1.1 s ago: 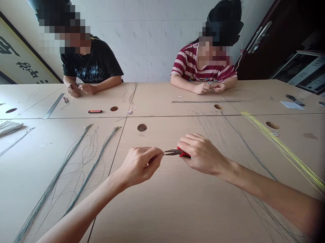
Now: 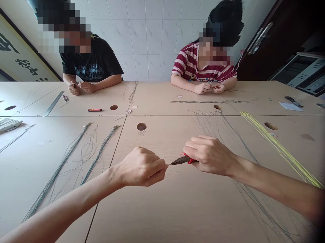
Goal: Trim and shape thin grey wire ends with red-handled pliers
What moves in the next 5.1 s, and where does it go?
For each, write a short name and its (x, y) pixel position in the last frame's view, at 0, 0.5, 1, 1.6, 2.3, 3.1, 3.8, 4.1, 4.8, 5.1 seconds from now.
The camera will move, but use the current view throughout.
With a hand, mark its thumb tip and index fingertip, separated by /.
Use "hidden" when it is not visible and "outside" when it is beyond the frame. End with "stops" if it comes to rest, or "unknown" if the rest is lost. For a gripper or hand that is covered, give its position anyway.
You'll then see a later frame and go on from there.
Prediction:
red-handled pliers: (187, 159) (188, 158) (184, 148) (186, 154) (185, 150) (180, 158) (179, 162) (183, 160) (189, 156) (194, 154)
thin grey wire: (169, 165) (169, 163) (166, 151) (166, 158) (157, 160) (164, 162) (166, 164) (164, 162) (163, 153) (159, 146)
left hand: (163, 163)/(151, 175) (160, 162)/(150, 174) (160, 153)/(149, 162) (159, 158)/(148, 168) (153, 160)/(146, 169) (161, 160)/(159, 168) (165, 165)/(164, 168) (163, 162)/(159, 167) (149, 149)/(148, 153) (117, 128)/(119, 136)
right hand: (185, 150)/(193, 158) (187, 149)/(194, 157) (187, 145)/(191, 151) (188, 149)/(192, 156) (178, 152)/(185, 157) (167, 161)/(171, 168) (169, 165)/(175, 169) (169, 163)/(171, 166) (180, 156)/(185, 162) (183, 153)/(188, 159)

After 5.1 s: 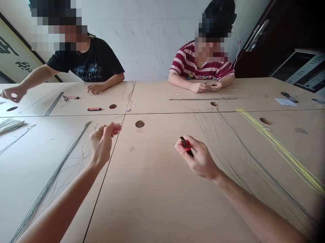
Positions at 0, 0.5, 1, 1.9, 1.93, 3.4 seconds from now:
red-handled pliers: (187, 146) (181, 149) (179, 152) (177, 152) (178, 151) (189, 144)
thin grey wire: (155, 140) (165, 147) (165, 150) (165, 147) (166, 146) (173, 145)
left hand: (115, 124)/(117, 132) (160, 146)/(164, 142) (163, 150)/(163, 153) (163, 145)/(163, 150) (163, 145)/(163, 150) (173, 142)/(171, 151)
right hand: (177, 146)/(181, 151) (171, 149)/(177, 154) (168, 151)/(175, 157) (171, 150)/(172, 153) (172, 150)/(172, 152) (175, 142)/(176, 148)

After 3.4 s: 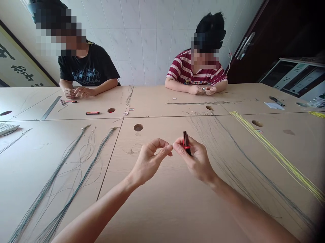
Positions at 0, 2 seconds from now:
thin grey wire: (172, 146) (192, 129)
left hand: (172, 144)/(171, 153) (192, 103)/(189, 103)
right hand: (174, 144)/(175, 150) outside/(301, 178)

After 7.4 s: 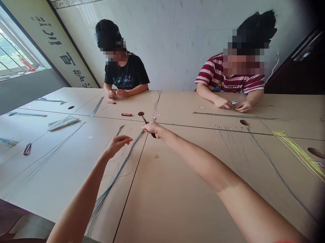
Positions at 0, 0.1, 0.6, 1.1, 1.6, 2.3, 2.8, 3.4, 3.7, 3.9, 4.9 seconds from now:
red-handled pliers: (149, 128) (153, 126) (194, 63) (207, 99) (222, 142) (208, 147) (218, 138) (211, 144) (210, 144) (209, 145) (214, 143)
thin grey wire: (131, 148) (131, 147) (146, 110) (168, 129) (200, 157) (195, 149) (195, 135) (194, 141) (194, 142) (193, 143) (197, 145)
left hand: (133, 139)/(131, 143) (132, 140)/(130, 144) (128, 143)/(126, 147) (124, 142)/(123, 142) (193, 153)/(198, 152) (192, 148)/(193, 152) (190, 133)/(189, 139) (193, 138)/(190, 144) (194, 138)/(191, 146) (194, 137)/(189, 144) (193, 143)/(199, 144)
right hand: (140, 125)/(141, 126) (142, 122)/(143, 122) (191, 56)/(183, 74) unknown

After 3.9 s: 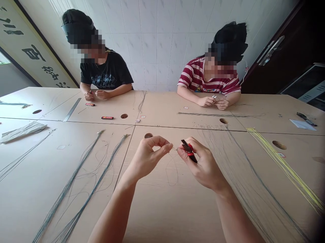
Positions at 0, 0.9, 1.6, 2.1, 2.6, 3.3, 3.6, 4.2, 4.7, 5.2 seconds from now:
red-handled pliers: (189, 151) (194, 149) (200, 149) (197, 150) (194, 150) (194, 149) (201, 146) (195, 151) (197, 153) (198, 151)
thin grey wire: (174, 150) (177, 152) (176, 158) (177, 158) (177, 161) (177, 160) (175, 158) (177, 160) (178, 163) (177, 163)
left hand: (174, 144)/(170, 151) (173, 151)/(179, 151) (172, 148)/(175, 150) (173, 151)/(178, 152) (174, 153)/(178, 154) (175, 151)/(178, 154) (171, 147)/(175, 148) (176, 148)/(179, 153) stops
right hand: (179, 149)/(183, 155) (181, 148)/(182, 155) (185, 147)/(185, 152) (182, 149)/(184, 156) (180, 151)/(183, 158) (180, 149)/(183, 156) (186, 147)/(187, 152) (181, 149)/(183, 152) stops

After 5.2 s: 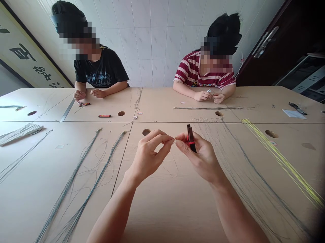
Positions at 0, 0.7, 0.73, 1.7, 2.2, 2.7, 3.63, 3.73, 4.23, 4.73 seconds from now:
red-handled pliers: (191, 140) (188, 143) (188, 143) (191, 139) (194, 138) (195, 137) (197, 134) (197, 134) (206, 142) (207, 134)
thin grey wire: (172, 153) (173, 153) (173, 153) (174, 149) (178, 144) (179, 144) (152, 138) (147, 134) (187, 140) (185, 140)
left hand: (171, 141)/(174, 146) (169, 140)/(174, 141) (169, 140)/(174, 141) (171, 142)/(179, 139) (176, 140)/(179, 146) (178, 142)/(181, 150) (96, 135)/(152, 139) (56, 129)/(95, 121) (128, 101)/(143, 101) (181, 152)/(197, 187)
right hand: (177, 141)/(178, 143) (175, 142)/(173, 142) (175, 142)/(173, 141) (179, 136)/(182, 142) (183, 136)/(184, 143) (183, 136)/(183, 142) (184, 134)/(186, 140) (184, 134)/(186, 140) (190, 140)/(191, 146) (193, 131)/(193, 137)

